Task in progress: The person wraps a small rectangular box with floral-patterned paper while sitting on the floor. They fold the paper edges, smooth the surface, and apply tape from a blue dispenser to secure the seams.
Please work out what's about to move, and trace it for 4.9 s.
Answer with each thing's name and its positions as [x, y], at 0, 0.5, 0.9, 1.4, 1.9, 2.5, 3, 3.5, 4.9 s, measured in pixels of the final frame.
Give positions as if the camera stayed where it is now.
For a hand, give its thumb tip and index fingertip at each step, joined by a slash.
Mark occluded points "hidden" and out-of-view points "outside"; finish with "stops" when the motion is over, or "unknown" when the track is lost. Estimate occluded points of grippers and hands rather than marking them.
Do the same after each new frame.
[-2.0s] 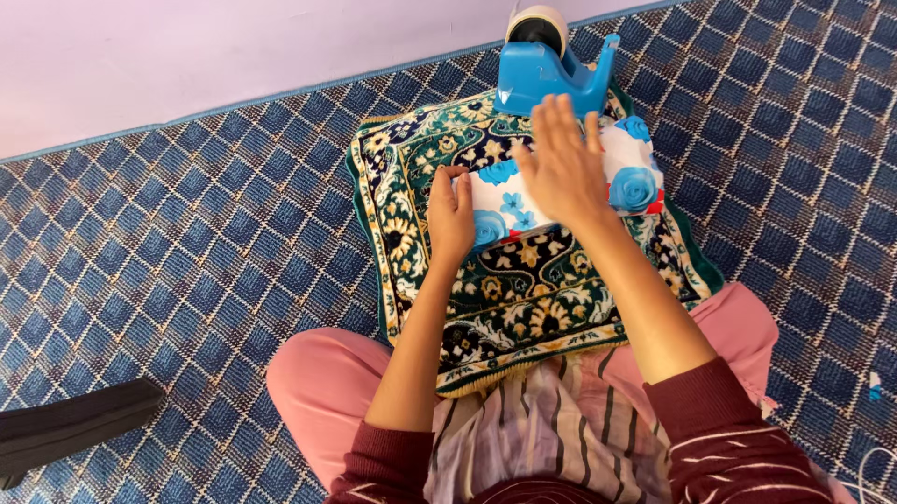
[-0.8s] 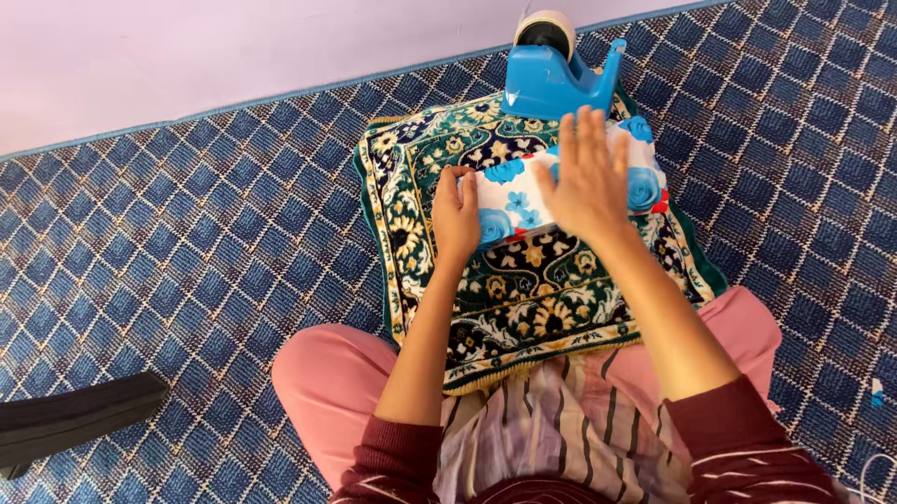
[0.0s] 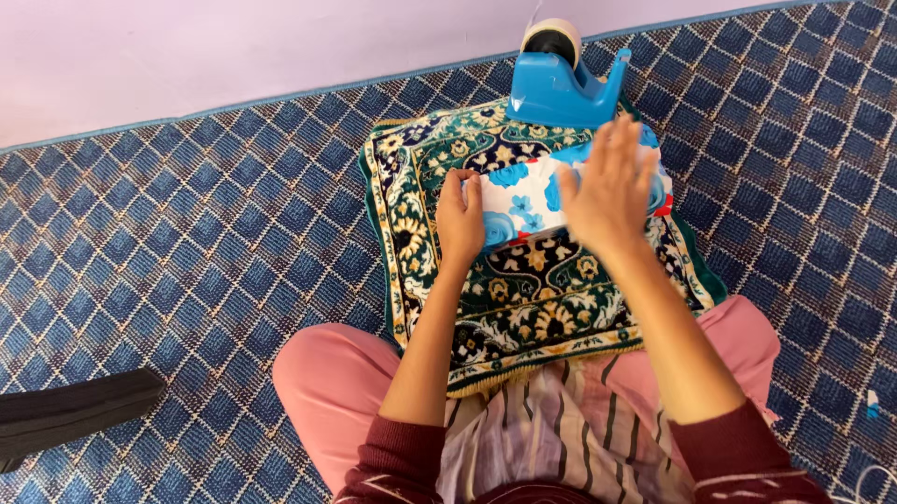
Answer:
box wrapped in blue floral paper: [572, 186] [571, 186] [570, 187] [571, 187] [573, 189] [572, 207] [565, 174] stops
left hand: [474, 176]/[475, 183] [474, 175]/[474, 182] [473, 173]/[473, 179] [475, 175]/[474, 180] [477, 174]/[476, 180] [482, 170]/[461, 158] [504, 195]/[471, 130] [462, 155]/[461, 165] [462, 162]/[460, 170]
right hand: [557, 170]/[603, 125] [561, 155]/[616, 116] [544, 149]/[584, 109] [506, 162]/[534, 120] [498, 192]/[515, 145] [563, 228]/[586, 165] [554, 188]/[588, 156] [544, 190]/[569, 155] [495, 110]/[521, 72]

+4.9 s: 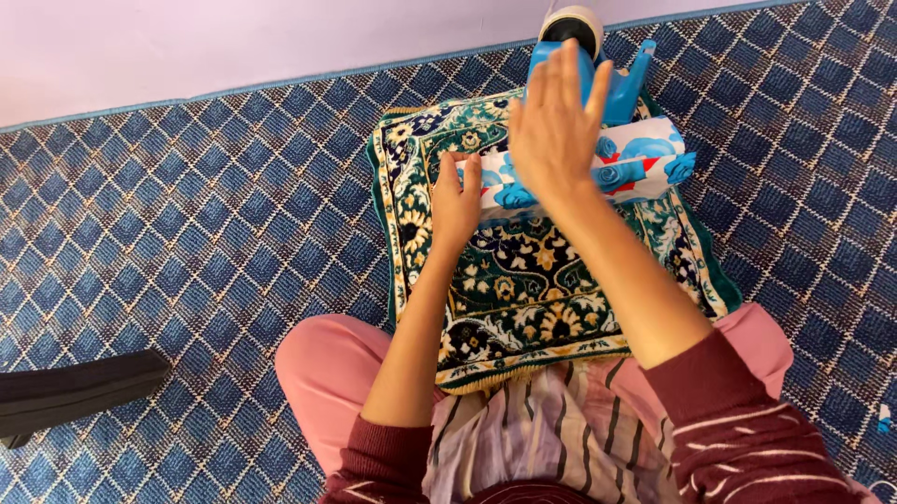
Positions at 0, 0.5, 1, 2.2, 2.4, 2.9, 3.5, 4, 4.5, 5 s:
left hand: [474, 156]/[471, 164] [472, 157]/[471, 162] [475, 153]/[472, 160] [528, 159]/[516, 124] [535, 163]/[506, 120] [532, 168]/[509, 113] [531, 170]/[511, 114] [527, 168]/[510, 114] [519, 160]/[512, 118] [507, 148]/[507, 113]
right hand: [511, 104]/[540, 64] [480, 136]/[500, 104] [562, 148]/[559, 123] [559, 166]/[562, 124] [559, 166]/[563, 126] [561, 173]/[563, 125] [551, 165]/[564, 132] [540, 164]/[565, 134] [554, 146]/[563, 131] [546, 149]/[568, 130]

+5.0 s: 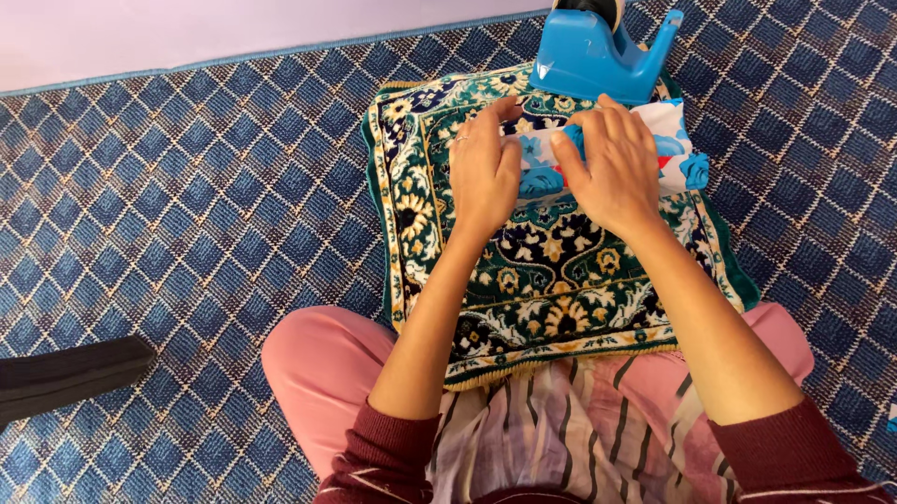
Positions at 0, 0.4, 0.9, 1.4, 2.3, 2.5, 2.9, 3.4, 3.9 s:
left hand: [509, 138]/[510, 100] [507, 132]/[474, 112] [501, 130]/[478, 102] [504, 137]/[470, 91] [495, 135]/[490, 102] [490, 127]/[499, 107] [487, 123]/[500, 113] [485, 123]/[497, 115] [484, 128]/[495, 121]
right hand: [550, 140]/[574, 119] [544, 153]/[575, 123] [543, 154]/[574, 125] [547, 152]/[576, 125] [605, 146]/[577, 129] [618, 168]/[580, 124] [605, 169]/[576, 126] [603, 167]/[576, 125] [585, 169]/[574, 127]

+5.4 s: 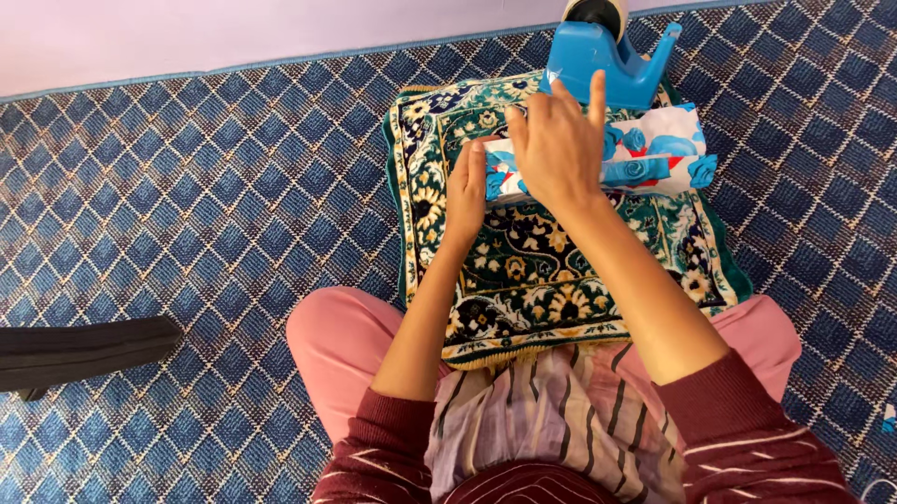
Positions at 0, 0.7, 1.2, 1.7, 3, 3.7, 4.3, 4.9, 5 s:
box wrapped in blue floral paper: [594, 157] [601, 154] [604, 163] [590, 162] [591, 159] [587, 161] [598, 78] [523, 139] [522, 154]
left hand: [475, 146]/[497, 145] [482, 141]/[501, 140] [509, 138]/[522, 113] [619, 175]/[586, 106] [616, 180]/[582, 111] [616, 184]/[584, 111] [566, 148]/[518, 77] [519, 179]/[513, 140] [512, 183]/[520, 151]
right hand: [508, 107]/[533, 114] [545, 89]/[565, 73] [681, 84]/[708, 85] [692, 107]/[683, 126] [725, 92]/[708, 115] [683, 111]/[679, 122] outside [612, 181]/[625, 178] [614, 194]/[627, 197]

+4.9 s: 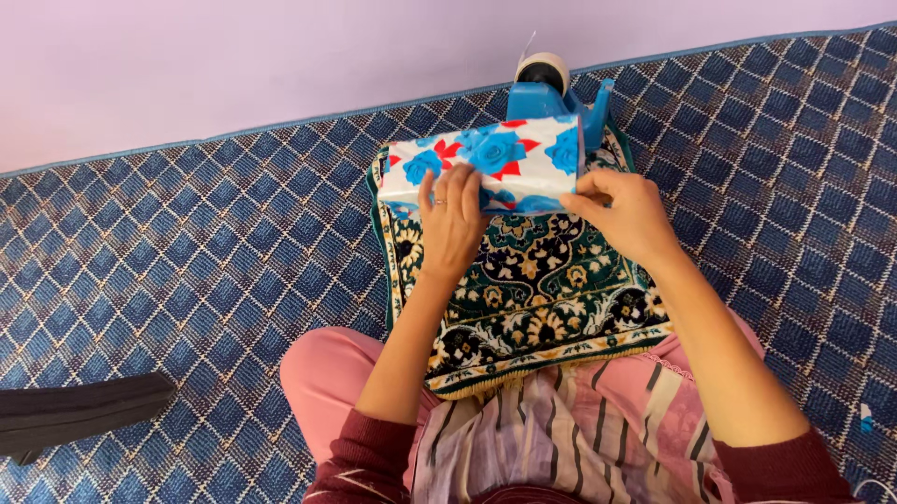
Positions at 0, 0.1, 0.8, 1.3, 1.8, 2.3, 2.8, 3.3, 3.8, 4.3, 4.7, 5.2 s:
box wrapped in blue floral paper: [484, 171] [486, 184] [497, 201] stops
left hand: [486, 207]/[475, 172] [481, 211]/[483, 182] [532, 173]/[514, 148] stops
right hand: [564, 201]/[575, 198] [570, 214]/[583, 215] [589, 176]/[573, 190] [588, 167]/[580, 179] [591, 157]/[577, 171] [569, 176]/[562, 185] [592, 180]/[581, 188] [576, 234]/[570, 217] [570, 250]/[585, 242] [580, 193]/[578, 197] [571, 162]/[571, 180] [594, 156]/[583, 166]

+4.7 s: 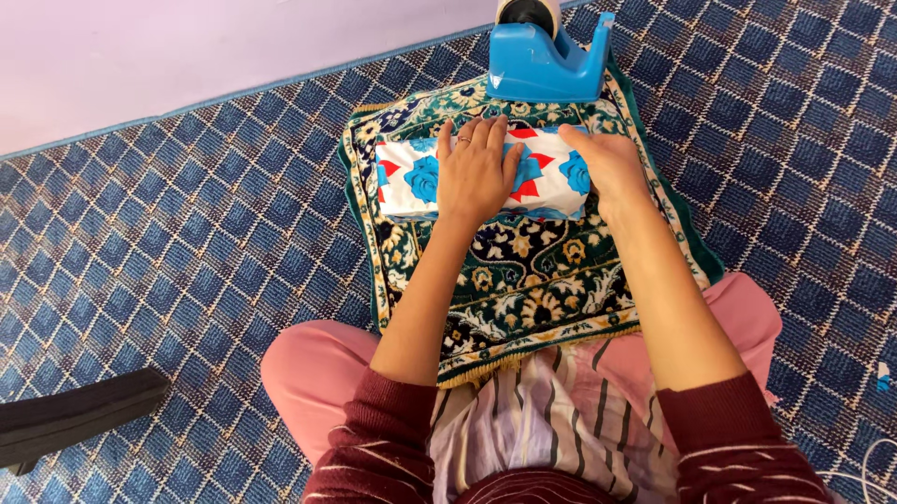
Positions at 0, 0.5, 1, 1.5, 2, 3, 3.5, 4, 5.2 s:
box wrapped in blue floral paper: [484, 175] [484, 176] [479, 171] [498, 121] [488, 127] [507, 155] [519, 175] [518, 192] [503, 163]
left hand: [520, 144]/[502, 116] [520, 145]/[500, 116] [518, 207]/[538, 109] [516, 158]/[448, 55] [498, 162]/[436, 96] [537, 171]/[457, 93] [525, 178]/[463, 126] [514, 148]/[495, 137] [483, 117]/[504, 65]
right hand: [566, 129]/[566, 148] [592, 121]/[580, 132] [634, 126]/[617, 137] [559, 145]/[544, 124] [529, 173]/[538, 132] [518, 108]/[537, 70] [522, 103]/[543, 70] [517, 120]/[529, 99] [548, 98]/[533, 73]

